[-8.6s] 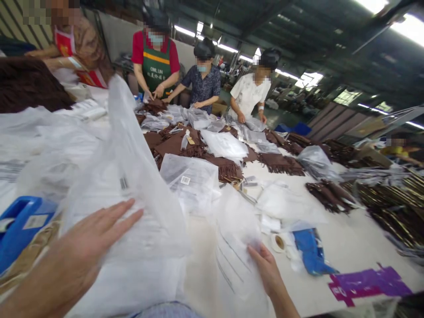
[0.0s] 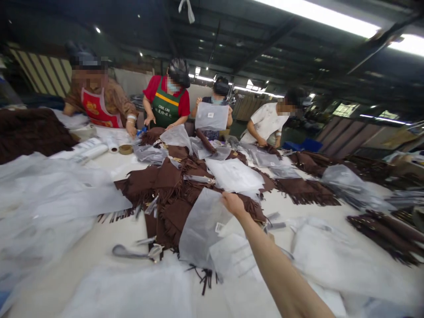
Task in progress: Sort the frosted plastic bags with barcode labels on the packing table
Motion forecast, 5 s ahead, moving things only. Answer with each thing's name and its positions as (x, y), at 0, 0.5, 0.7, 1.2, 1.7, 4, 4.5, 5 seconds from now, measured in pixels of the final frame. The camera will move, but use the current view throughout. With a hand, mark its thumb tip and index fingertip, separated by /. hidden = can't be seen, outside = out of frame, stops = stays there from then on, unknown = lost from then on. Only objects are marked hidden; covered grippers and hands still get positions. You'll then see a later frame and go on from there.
frosted plastic bag with barcode: (204, 226) (191, 234) (182, 239) (132, 279) (135, 301) outside outside outside
frosted plastic bag with barcode: (240, 263) (240, 263) (240, 263) (240, 263) (240, 263) (240, 263) (240, 263) (236, 291)

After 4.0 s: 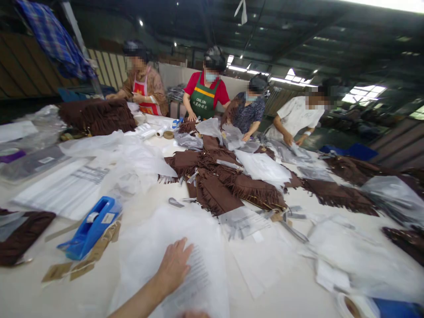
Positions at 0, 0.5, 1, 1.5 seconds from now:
frosted plastic bag with barcode: (178, 261) (176, 241) stops
frosted plastic bag with barcode: (257, 254) (257, 254) (252, 248) (243, 230)
left hand: (184, 263)/(192, 243) (187, 285)/(201, 265) unknown

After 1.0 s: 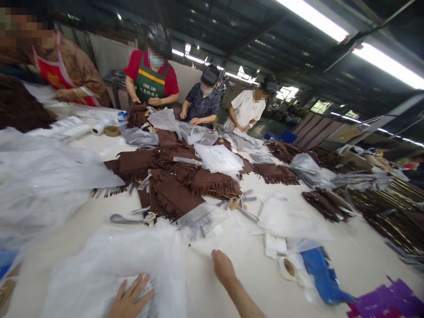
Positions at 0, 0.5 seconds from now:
frosted plastic bag with barcode: (215, 245) (185, 254)
right hand: (215, 257)/(209, 259) (209, 236)/(199, 230)

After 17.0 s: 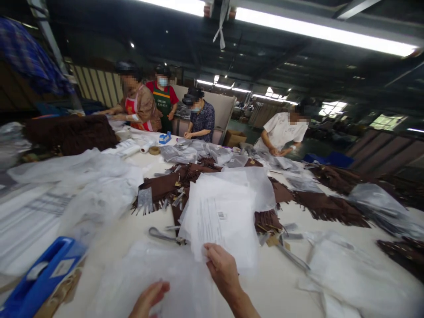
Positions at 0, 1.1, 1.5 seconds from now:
bunch of white frosted bags: (222, 219) (202, 253) (196, 256)
left hand: (160, 276)/(168, 285) (145, 294)/(145, 303) (136, 292)/(136, 294)
right hand: (211, 257)/(204, 258) (234, 233)/(235, 224) (240, 237)/(237, 233)

